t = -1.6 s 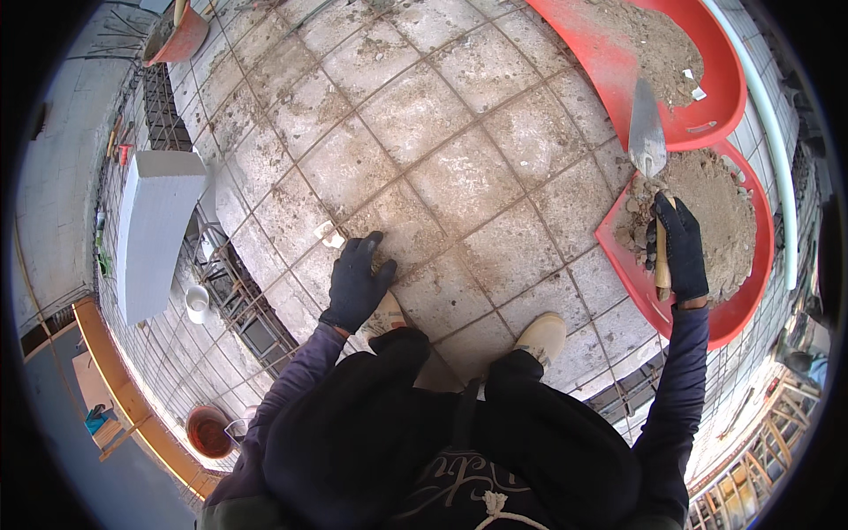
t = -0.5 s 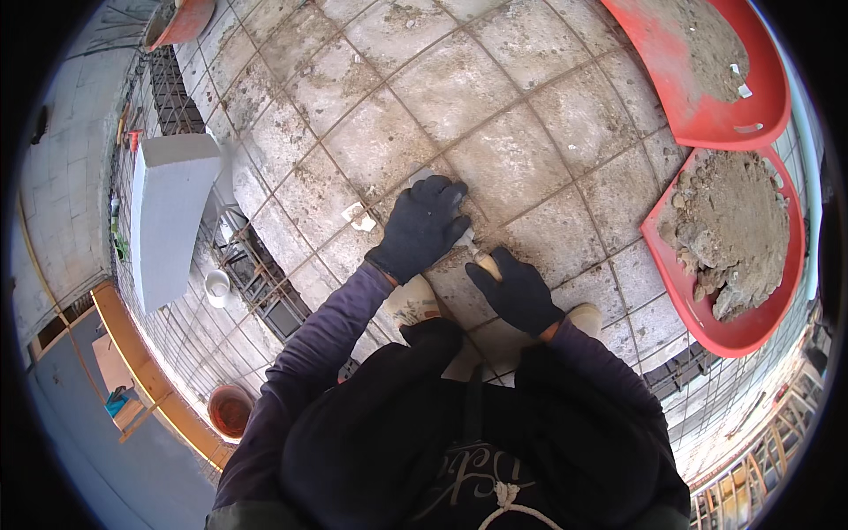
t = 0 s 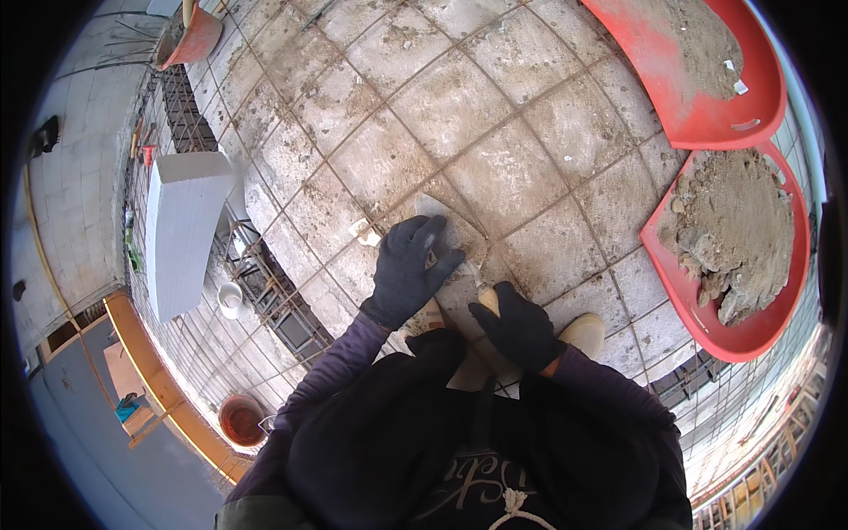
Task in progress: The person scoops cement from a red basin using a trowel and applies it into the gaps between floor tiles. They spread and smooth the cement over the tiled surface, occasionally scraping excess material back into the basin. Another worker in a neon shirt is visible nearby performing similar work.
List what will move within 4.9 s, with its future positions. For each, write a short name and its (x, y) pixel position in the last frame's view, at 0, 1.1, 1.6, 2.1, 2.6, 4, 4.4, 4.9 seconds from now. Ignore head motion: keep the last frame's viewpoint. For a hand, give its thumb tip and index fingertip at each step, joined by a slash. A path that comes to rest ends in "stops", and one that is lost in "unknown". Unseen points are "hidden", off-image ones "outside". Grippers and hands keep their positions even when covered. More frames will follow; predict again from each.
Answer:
pointed steel trowel with wooden handle: (469, 252) (448, 256) (457, 213) (508, 252) (513, 174) (494, 248) (423, 239) (450, 249)
left hand: (453, 253)/(440, 223) (441, 196)/(431, 161) (415, 200)/(396, 166) (401, 205)/(382, 177) (470, 163)/(465, 138) (392, 254)/(371, 235) (399, 236)/(383, 221) (397, 253)/(369, 229)
right hand: (475, 308)/(496, 300) (451, 300)/(469, 290) (452, 263)/(473, 257) (518, 312)/(536, 296) (516, 225)/(538, 214) (514, 296)/(534, 282) (437, 281)/(456, 266) (463, 294)/(482, 280)

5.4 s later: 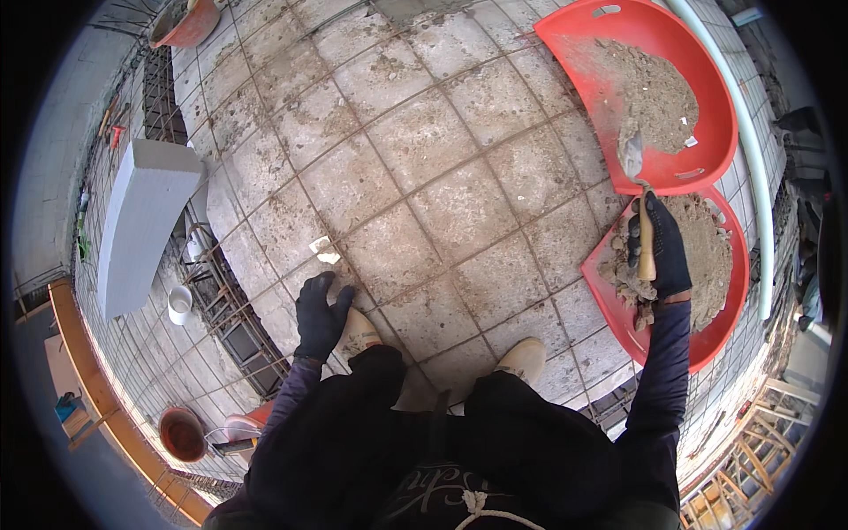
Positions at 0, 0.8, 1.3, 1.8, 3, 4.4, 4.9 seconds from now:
pointed steel trowel with wooden handle: (636, 175) (397, 276) (399, 278) (404, 286) (468, 258) (626, 154) (393, 173)
left hand: (349, 291)/(332, 276) (366, 291)/(347, 265) (353, 281)/(346, 271) (350, 279)/(342, 265) (413, 320)/(402, 298) (385, 265)/(367, 243) (373, 208)/(365, 197)
right hand: (650, 199)/(635, 209) (415, 315)/(432, 301) (415, 321)/(432, 305) (419, 330)/(435, 314) (496, 302)/(506, 277) (637, 190)/(633, 198) (418, 206)/(433, 185)

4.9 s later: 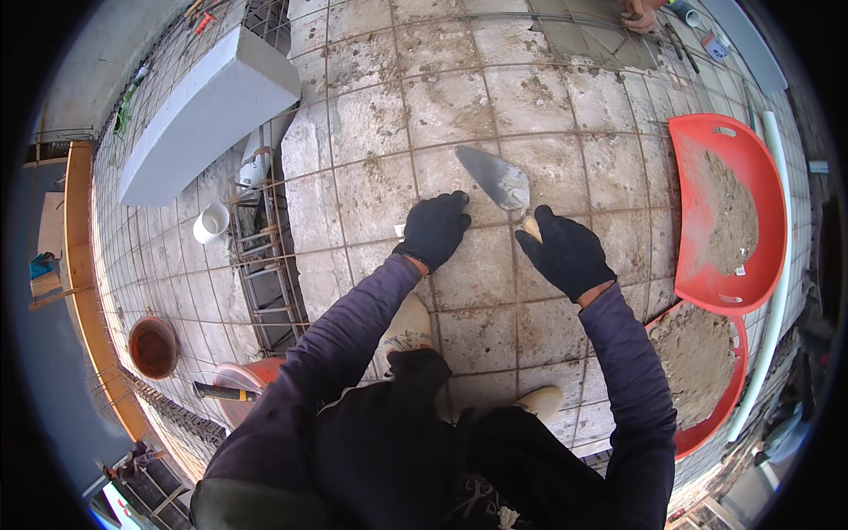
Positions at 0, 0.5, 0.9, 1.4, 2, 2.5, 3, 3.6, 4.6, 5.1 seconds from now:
pointed steel trowel with wooden handle: (510, 195) (481, 202) (615, 232) (621, 312) (595, 347) (586, 358) (617, 277) (592, 329) (614, 295) (612, 248)
left hand: (469, 216)/(464, 201) (449, 201)/(443, 187) (417, 216)/(414, 195) (536, 183)/(525, 169) (499, 256)/(515, 222) (583, 266)/(603, 241) (619, 249)/(631, 224) (575, 220)/(589, 177) (612, 202)/(619, 182) (628, 226)/(635, 203)
right hand: (522, 236)/(541, 224) (491, 245)/(507, 240) (634, 261)/(621, 265) (617, 350)/(609, 353) (577, 382)/(570, 385) (554, 390)/(560, 387) (602, 299)/(596, 303) (569, 357)/(567, 356) (601, 310)/(589, 317) (603, 247)/(600, 255)

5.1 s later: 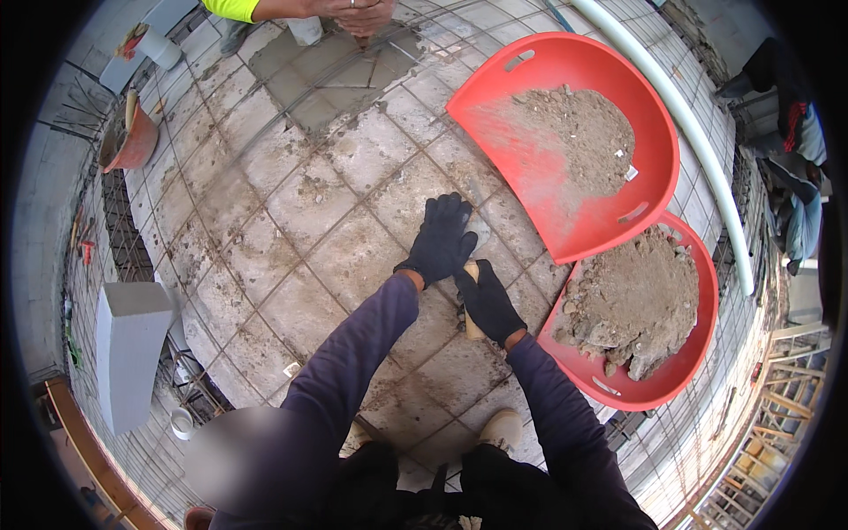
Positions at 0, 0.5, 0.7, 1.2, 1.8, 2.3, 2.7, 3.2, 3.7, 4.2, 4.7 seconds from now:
pointed steel trowel with wooden handle: (470, 266) (467, 302) (544, 264) (507, 305) (451, 270) (495, 303) (570, 233) (452, 242) (415, 212) (469, 224) (632, 218)
left hand: (472, 235)/(467, 208) (400, 256)/(385, 224) (405, 291)/(404, 271) (402, 289)/(406, 276) (436, 244)/(438, 223) (380, 358)/(366, 333) (363, 341)/(352, 316) (379, 201)/(379, 167) (397, 197)/(397, 168) (339, 211)/(320, 190) (465, 166)/(464, 174)
right hand: (458, 274)/(466, 279) (467, 340)/(467, 341) (564, 290)/(541, 294) (502, 333)/(507, 337) (447, 307)/(456, 306) (504, 346)/(510, 340) (584, 268)/(568, 275) (452, 276)/(461, 274) (405, 241)/(416, 246) (481, 261)/(477, 272) (608, 251)/(610, 259)

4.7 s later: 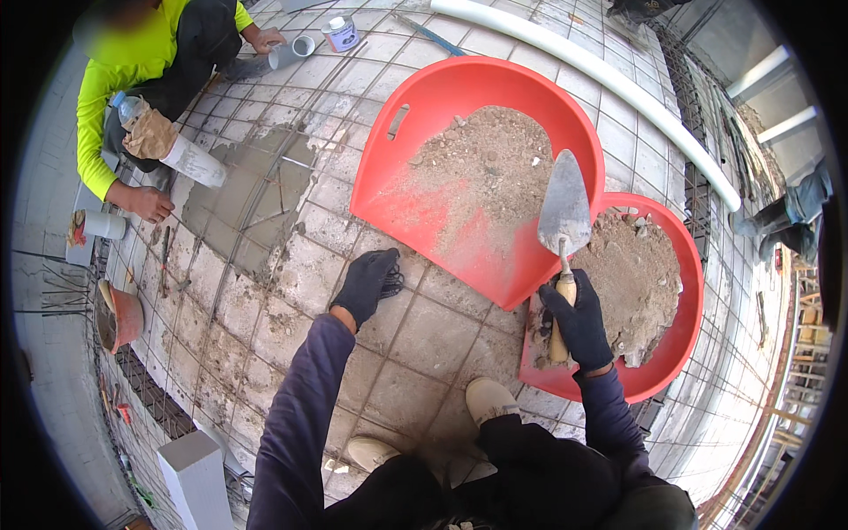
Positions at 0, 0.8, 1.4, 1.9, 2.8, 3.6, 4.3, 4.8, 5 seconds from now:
pointed steel trowel with wooden handle: (563, 238) (639, 139) (693, 139) (656, 139) (513, 251) (511, 273) (487, 295) (448, 295) (447, 295)
red scoop basin with a small pile of sand: (477, 175) (501, 152) (571, 134) (574, 123) stops
left hand: (392, 252)/(395, 258) (433, 118)/(429, 102) (577, 164)/(572, 157) (573, 148)/(560, 161) (375, 285)/(360, 271) (411, 232)/(408, 225) (359, 303)/(341, 290) (408, 232)/(403, 219) (425, 224)/(418, 222)
right hand: (546, 287)/(554, 289) (607, 165)/(620, 163) (669, 168)/(675, 173) (654, 177)/(661, 173) (536, 293)/(543, 278) (534, 295)/(545, 282) (515, 315)/(523, 310) (472, 315)/(482, 314) (463, 313)/(474, 311)

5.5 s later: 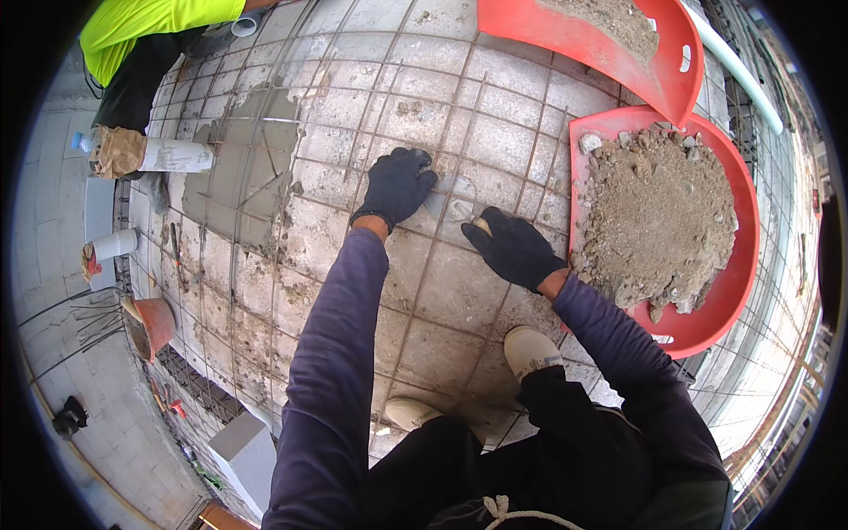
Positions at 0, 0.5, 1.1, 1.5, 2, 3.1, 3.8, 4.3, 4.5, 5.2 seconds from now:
pointed steel trowel with wooden handle: (460, 208) (485, 233) (489, 224) (498, 239) (524, 246) (439, 161) (419, 177) (414, 177) (414, 177) (460, 210)
left hand: (433, 173)/(425, 162) (368, 277)/(355, 244) (400, 379)/(388, 354) (395, 373)/(380, 348) (400, 375)/(385, 351) (343, 184)/(321, 169) (359, 189)/(351, 173) (347, 219)/(325, 198) (351, 224)/(329, 203) (342, 222)/(328, 201)
right hand: (466, 236)/(483, 229) (501, 257)/(518, 250) (509, 245)/(525, 238) (522, 260)/(535, 250) (559, 277)/(568, 268) (462, 183)/(478, 165) (432, 195)/(450, 178) (432, 200)/(449, 181) (431, 192)/(449, 176) (490, 234)/(506, 214)

